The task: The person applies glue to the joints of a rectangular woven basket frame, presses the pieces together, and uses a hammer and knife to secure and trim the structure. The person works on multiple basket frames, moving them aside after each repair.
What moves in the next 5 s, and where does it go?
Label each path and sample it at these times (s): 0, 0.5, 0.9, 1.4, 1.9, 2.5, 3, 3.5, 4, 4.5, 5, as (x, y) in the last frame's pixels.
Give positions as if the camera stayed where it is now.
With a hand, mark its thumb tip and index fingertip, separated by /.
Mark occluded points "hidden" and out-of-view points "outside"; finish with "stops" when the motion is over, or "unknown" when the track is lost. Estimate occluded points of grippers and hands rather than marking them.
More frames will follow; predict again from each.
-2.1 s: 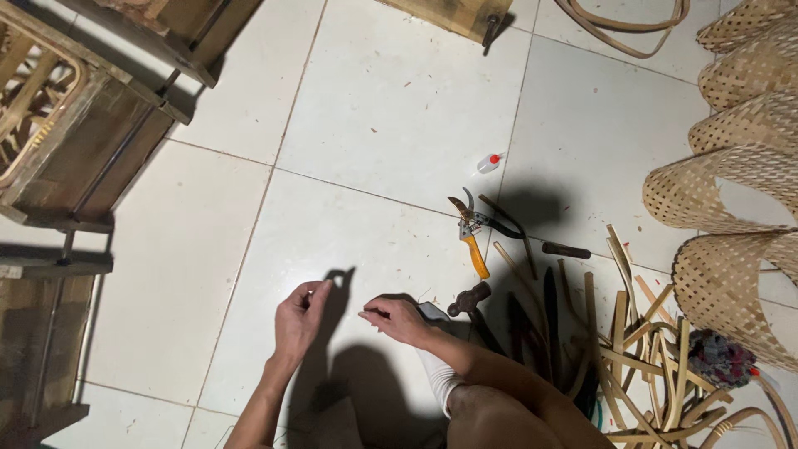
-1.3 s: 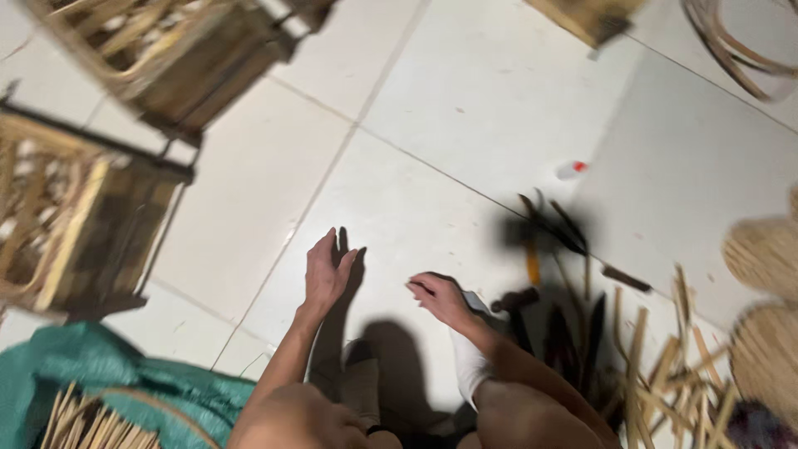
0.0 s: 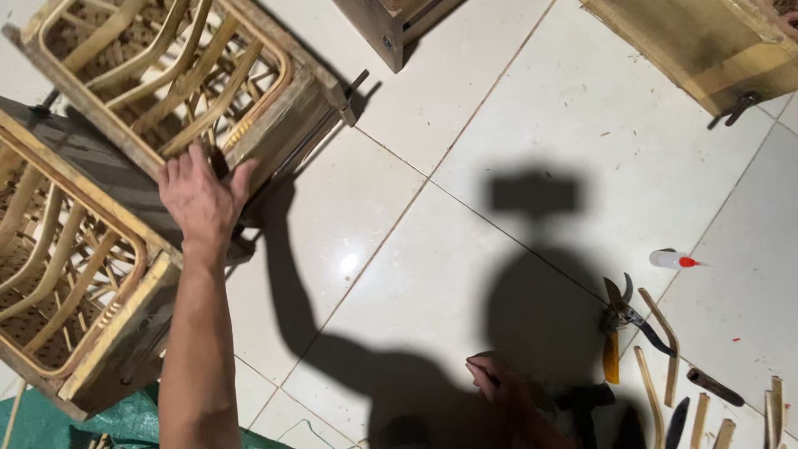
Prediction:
wooden basket mold with wide cane braces: (187, 94) (223, 110) (253, 153) stops
wooden basket mold with wide cane braces: (399, 22) (399, 22) (399, 22) (399, 22) outside outside (441, 69) stops
small glue bottle with red cap: (671, 259) (671, 259) (671, 259) (671, 259) (671, 259) (671, 259) (671, 259) (671, 259) (618, 252) (547, 270) (546, 299)
left hand: (250, 165)/(196, 152) (216, 181)/(175, 155) (353, 386)/(333, 360) (353, 341)/(345, 315) (397, 8)/outside (369, 40)/(336, 1) (383, 146)/(366, 91) (412, 199)/(401, 213) (526, 286)/(526, 238) (537, 289)/(541, 252) (543, 316)/(546, 297)
right hand: (472, 368)/(471, 359) (468, 371)/(470, 366) (514, 339)/(512, 330) (568, 268)/(578, 259) (480, 246)/(498, 225) (482, 251)/(495, 230) (486, 244)/(499, 225) (654, 260)/(693, 262) (585, 245)/(605, 230) (524, 284)/(544, 250) (547, 290)/(542, 274)

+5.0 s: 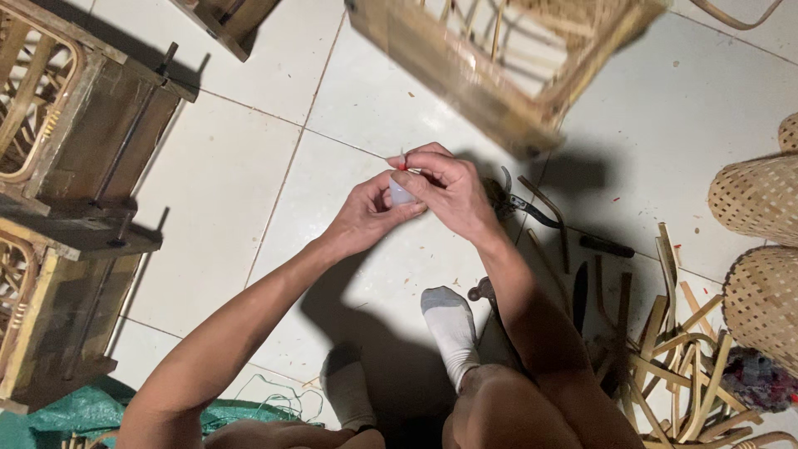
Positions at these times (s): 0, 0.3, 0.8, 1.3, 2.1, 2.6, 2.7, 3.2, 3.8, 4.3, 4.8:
wooden basket mold with thin cane braces: (505, 44) (505, 44) (478, 63) (422, 84) (382, 114) (388, 127) (389, 132) (389, 150) (396, 154) (373, 203) (355, 212)
small glue bottle with red cap: (400, 185) (377, 183) (349, 165) (347, 155) (426, 205) (608, 183) (603, 189) (594, 190) stops
ball-peen hammer: (489, 302) (489, 302) (489, 302) (489, 302) (489, 302) (489, 302) (489, 302) (489, 302) (522, 359) (518, 360) (489, 371)
pruning shears with orange and black handles: (511, 203) (511, 203) (511, 203) (511, 203) (511, 203) (511, 203) (511, 203) (492, 248) (582, 271) stops
left hand: (416, 207)/(418, 191) (396, 202)/(397, 187) (375, 176)/(373, 167) (377, 166)/(374, 156) (427, 232)/(424, 210) (376, 248)/(358, 223) (375, 248)/(357, 222) (375, 258)/(358, 225) (367, 253)/(358, 234) (361, 310)/(357, 281) (314, 307)/(288, 281)
right hand: (402, 177)/(395, 165) (415, 174)/(429, 144) (484, 174)/(501, 162) (361, 186)/(368, 175) (426, 218)/(433, 193) (587, 176)/(603, 178) (586, 181)/(600, 185) (509, 258)/(506, 253) (497, 322)/(510, 311) (521, 337)/(529, 326) (510, 316)/(509, 304)

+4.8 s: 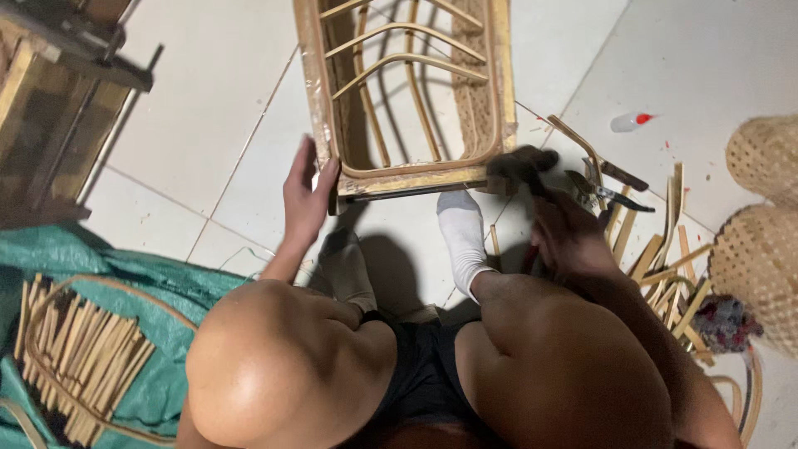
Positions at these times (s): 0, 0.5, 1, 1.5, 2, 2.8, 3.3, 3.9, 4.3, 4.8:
wooden basket mold with thin cane braces: (405, 75) (420, 70) (421, 58) (421, 63) (422, 81) (419, 85) (421, 81) (424, 57) (423, 51) (427, 47)
ball-peen hammer: (549, 206) (420, 190) (373, 106) (375, 78) (436, 174) (406, 174) (405, 170) (392, 151) (430, 101) outside
left hand: (342, 168)/(319, 137) (316, 157)/(327, 138) (312, 155)/(332, 142) (347, 154)/(332, 135) (344, 159)/(339, 136) (340, 160)/(337, 136) (340, 159)/(335, 135) (352, 142)/(327, 109) (361, 130)/(330, 99) (356, 118)/(324, 78)
right hand: (538, 214)/(538, 206) (401, 196)/(396, 175) (364, 110)/(356, 96) (367, 76)/(366, 89) (442, 123)/(412, 142) (398, 125)/(372, 154) (398, 125)/(376, 155) (393, 86)/(369, 116) (405, 68)/(394, 72) outside

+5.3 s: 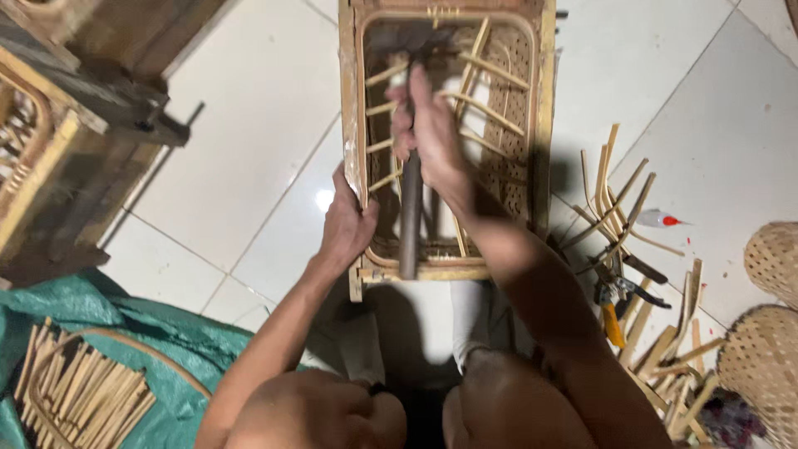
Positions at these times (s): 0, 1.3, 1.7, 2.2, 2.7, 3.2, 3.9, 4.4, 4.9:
wooden basket mold with thin cane braces: (446, 135) (451, 145) (450, 133) (447, 135) (443, 142) (436, 137) (428, 140) (438, 154) (433, 175)
ball-peen hammer: (411, 143) (400, 79) (393, 169) (454, 227) (461, 230) (481, 8) (558, 40) (564, 204) (545, 297)
left hand: (371, 202)/(345, 157) (372, 195)/(345, 158) (369, 221)/(340, 181) (363, 225)/(339, 182) (383, 231)/(345, 191) (389, 280)/(413, 257) (391, 279)/(410, 251) (397, 285)/(410, 260) (367, 270)/(345, 233)
right hand: (418, 75)/(390, 97) (390, 76)/(388, 87) (391, 168)/(388, 149) (445, 181)/(424, 192) (456, 177)/(436, 188) (477, 10)/(467, 28) (554, 43)/(540, 50) (552, 209)/(545, 187) (540, 304)/(537, 279)

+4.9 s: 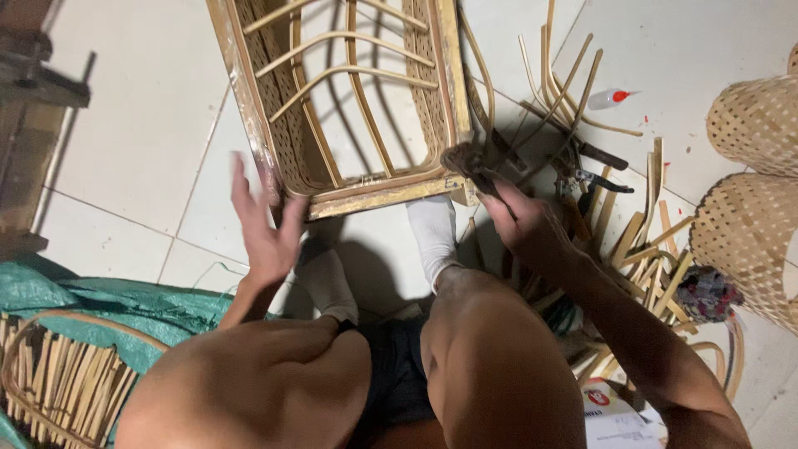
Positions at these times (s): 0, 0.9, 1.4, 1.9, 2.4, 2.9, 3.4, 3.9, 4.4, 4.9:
wooden basket mold with thin cane braces: (347, 75) (347, 75) (355, 63) (355, 65) (355, 69) (356, 37) (357, 47) (357, 42) (352, 60) (352, 57)
small glue bottle with red cap: (607, 99) (607, 99) (607, 99) (607, 99) (607, 99) (607, 99) (638, 82) outside outside outside
ball-peen hammer: (493, 190) (332, 223) (518, 208) (511, 243) (507, 267) (507, 267) hidden hidden hidden hidden
left hand: (304, 199)/(267, 161) (221, 175)/(277, 164) (349, 226)/(331, 182) (346, 213)/(342, 179) (342, 221)/(359, 193) (343, 212)/(349, 181) (348, 216)/(338, 180) outside outside outside
right hand: (493, 201)/(487, 177) (334, 229)/(321, 197) (486, 195)/(487, 171) (505, 267)/(517, 249) (491, 281)/(507, 256) (605, 130)/(626, 129) (624, 75)/(636, 74) outside outside outside

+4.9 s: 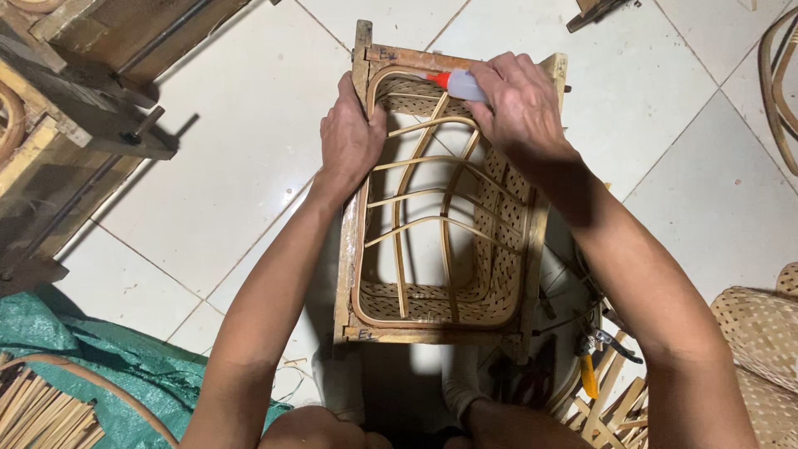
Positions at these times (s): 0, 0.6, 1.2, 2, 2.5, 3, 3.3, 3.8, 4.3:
wooden basket mold with thin cane braces: (446, 197) (447, 197) (447, 202) (439, 206) (430, 208) (427, 194) (436, 186) (431, 192) (430, 194)
small glue bottle with red cap: (460, 84) (461, 78) (499, 88) (555, 94) (565, 106) (555, 191) (543, 178) (538, 216) (529, 225)
left hand: (377, 111)/(352, 74) (377, 111)/(349, 70) (378, 112)/(358, 75) (373, 119)/(339, 68) (371, 119)/(333, 63) (389, 112)/(346, 68) (371, 218)/(334, 179) (354, 241)/(335, 203) (354, 243)/(336, 205)
right hand: (469, 102)/(477, 68) (477, 93)/(479, 62) (514, 103)/(516, 74) (564, 106)/(573, 84) (573, 119)/(583, 96) (554, 203)/(544, 201) (544, 180)/(535, 193) (538, 217)/(533, 229) (527, 228)/(524, 241)

